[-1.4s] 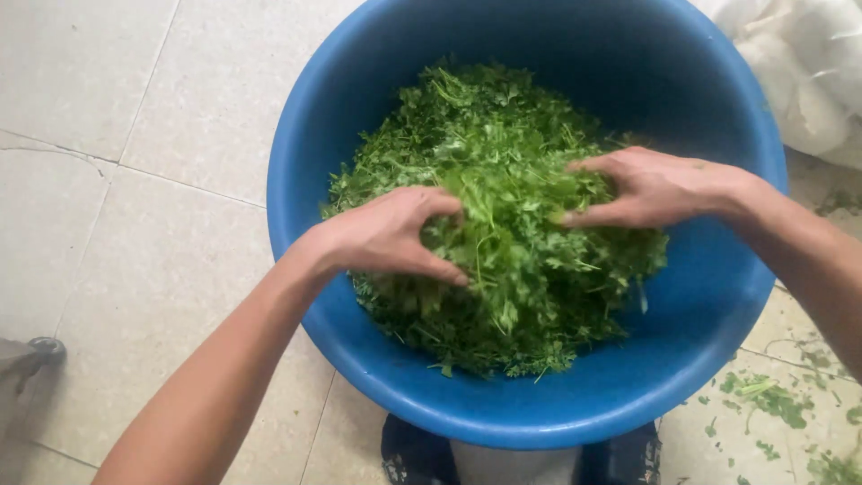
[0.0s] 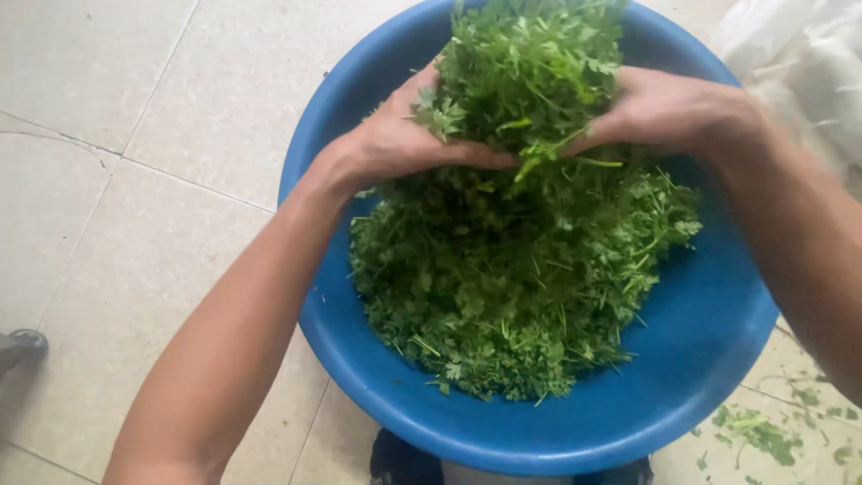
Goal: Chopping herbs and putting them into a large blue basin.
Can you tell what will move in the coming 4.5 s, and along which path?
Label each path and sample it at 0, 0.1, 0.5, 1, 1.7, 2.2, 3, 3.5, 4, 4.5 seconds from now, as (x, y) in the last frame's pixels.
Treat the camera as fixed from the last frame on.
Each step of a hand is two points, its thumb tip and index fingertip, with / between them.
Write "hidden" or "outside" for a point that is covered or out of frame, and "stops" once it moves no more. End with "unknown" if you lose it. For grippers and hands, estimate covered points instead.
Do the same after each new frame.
pile of chopped green herbs: (523, 195) (537, 210) (526, 258) (510, 256) (526, 245) (519, 240) (545, 235) (535, 244) (588, 237) (616, 230)
left hand: (493, 169)/(487, 53) (499, 175)/(509, 25) (431, 214)/(439, 167) (432, 272)/(438, 213) (461, 250)/(404, 212) (476, 238)/(457, 194) (541, 294)/(524, 305) (534, 303)/(510, 257) (497, 214)/(449, 125) (530, 180)/(483, 38)
right hand: (565, 152)/(539, 106) (592, 148)/(550, 64) (647, 133)/(643, 124) (579, 269)/(531, 217) (596, 214)/(657, 167) (588, 222)/(607, 159) (561, 289)/(563, 317) (578, 282)/(575, 287) (639, 152)/(641, 134) (637, 94)/(630, 56)

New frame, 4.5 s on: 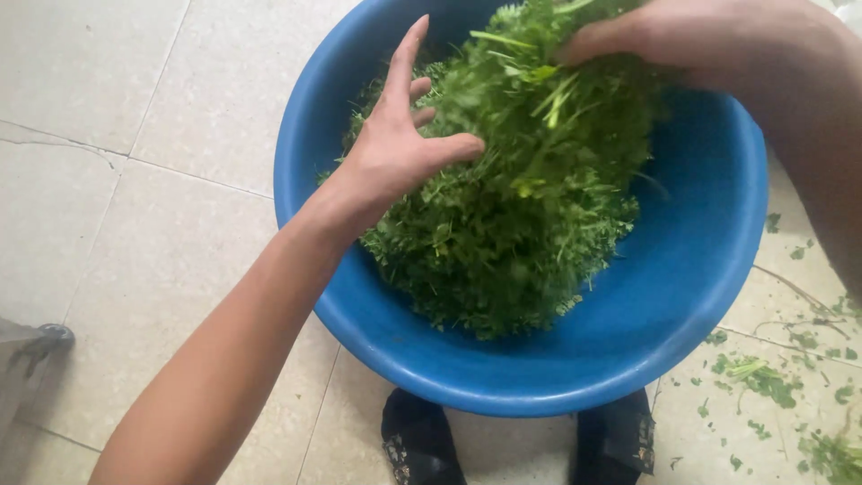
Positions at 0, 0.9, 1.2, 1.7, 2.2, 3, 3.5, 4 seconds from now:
pile of chopped green herbs: (512, 162) (479, 241) stops
left hand: (478, 149)/(420, 19) (435, 190)/(418, 162) (415, 45)/(442, 52) (372, 112)/(385, 98) (614, 258)/(636, 188) (431, 182)/(430, 174) (350, 177)/(343, 160) (354, 279)/(365, 275)
right hand: (571, 57)/(565, 24) (575, 140)/(579, 117) (465, 117)/(454, 56) (493, 201)/(488, 188) (509, 249)/(476, 223) (458, 90)/(463, 84) (653, 100)/(643, 111) (800, 189)/(792, 210)

